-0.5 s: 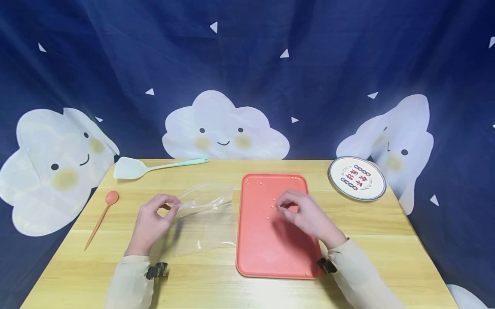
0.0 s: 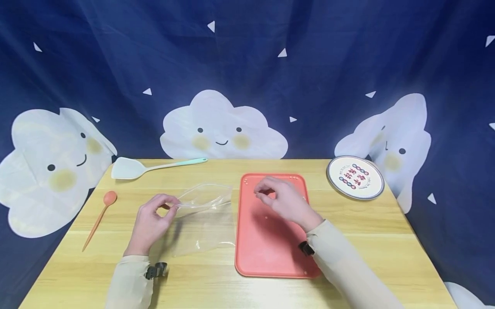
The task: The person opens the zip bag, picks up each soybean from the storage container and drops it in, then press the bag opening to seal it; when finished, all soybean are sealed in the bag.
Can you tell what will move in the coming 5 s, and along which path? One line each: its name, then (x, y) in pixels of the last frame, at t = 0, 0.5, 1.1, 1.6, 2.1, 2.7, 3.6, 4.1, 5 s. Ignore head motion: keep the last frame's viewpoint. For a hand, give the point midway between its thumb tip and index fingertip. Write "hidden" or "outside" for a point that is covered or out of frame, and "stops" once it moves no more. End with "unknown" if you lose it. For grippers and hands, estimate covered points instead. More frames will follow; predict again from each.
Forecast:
small yellow soybean: (256, 192) (221, 186) (209, 191) hidden hidden hidden hidden hidden hidden
small yellow soybean: (304, 274) hidden hidden hidden hidden hidden (301, 264) (299, 261) (278, 218)
right hand: (254, 196) (219, 189) (206, 192) (231, 199) (265, 212) (293, 246) (303, 272) (300, 266) (275, 222)

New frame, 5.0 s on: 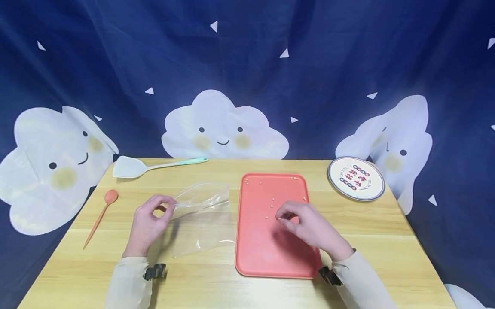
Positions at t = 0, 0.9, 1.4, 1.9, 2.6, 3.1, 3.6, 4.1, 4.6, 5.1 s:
small yellow soybean: (278, 218) (220, 186) (206, 187) hidden hidden hidden hidden hidden hidden hidden
small yellow soybean: (267, 217) (267, 217) (267, 217) (267, 217) (267, 217) (267, 217) (267, 217) (266, 217) (266, 216) (259, 204)
right hand: (276, 222) (217, 188) (203, 190) (208, 188) (248, 196) (264, 215) (262, 220) (264, 219) (266, 218) (259, 207)

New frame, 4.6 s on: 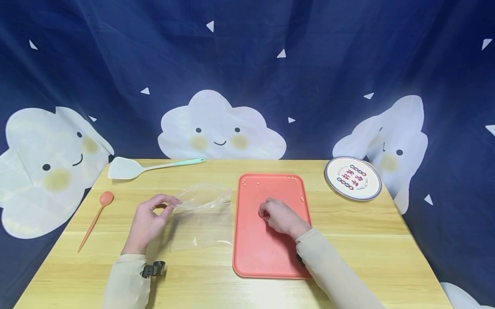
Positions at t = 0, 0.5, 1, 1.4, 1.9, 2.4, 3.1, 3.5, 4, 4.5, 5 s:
small yellow soybean: (264, 217) (257, 205) (228, 188) (205, 189) (204, 195) hidden hidden hidden hidden hidden hidden
right hand: (263, 219) (256, 208) (226, 191) (204, 192) (201, 197) (224, 192) (260, 197) (265, 208) stops

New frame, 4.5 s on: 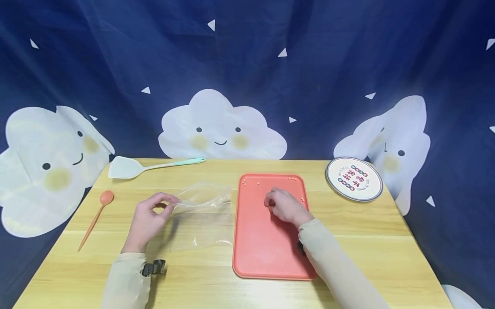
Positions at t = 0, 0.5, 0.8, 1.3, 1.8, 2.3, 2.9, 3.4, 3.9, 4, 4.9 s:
small yellow soybean: (269, 206) (270, 207) (270, 201) (252, 187) (214, 187) (207, 190) hidden hidden hidden hidden hidden
right hand: (267, 208) (268, 209) (268, 202) (250, 189) (212, 189) (205, 191) (244, 186) (287, 191) (303, 202) stops

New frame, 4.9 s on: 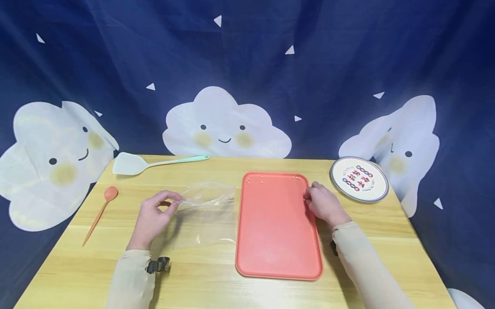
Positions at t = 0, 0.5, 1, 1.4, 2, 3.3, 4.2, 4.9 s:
small yellow soybean: (306, 199) (297, 191) (282, 188) (260, 186) (219, 186) hidden hidden hidden
right hand: (306, 201) (296, 193) (279, 190) (257, 188) (217, 189) (257, 190) (302, 202) (304, 200)

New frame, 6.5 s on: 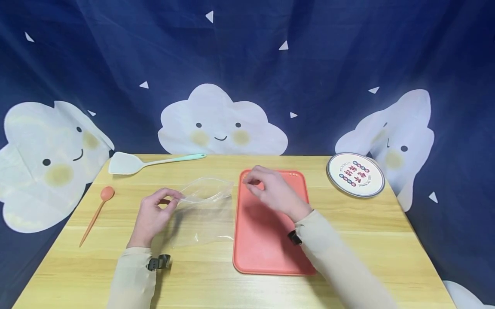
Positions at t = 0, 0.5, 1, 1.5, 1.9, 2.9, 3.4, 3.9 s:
small yellow soybean: (246, 183) (215, 180) (208, 185) hidden hidden hidden hidden hidden
right hand: (244, 186) (213, 183) (205, 186) (228, 179) (257, 174) (256, 181) stops

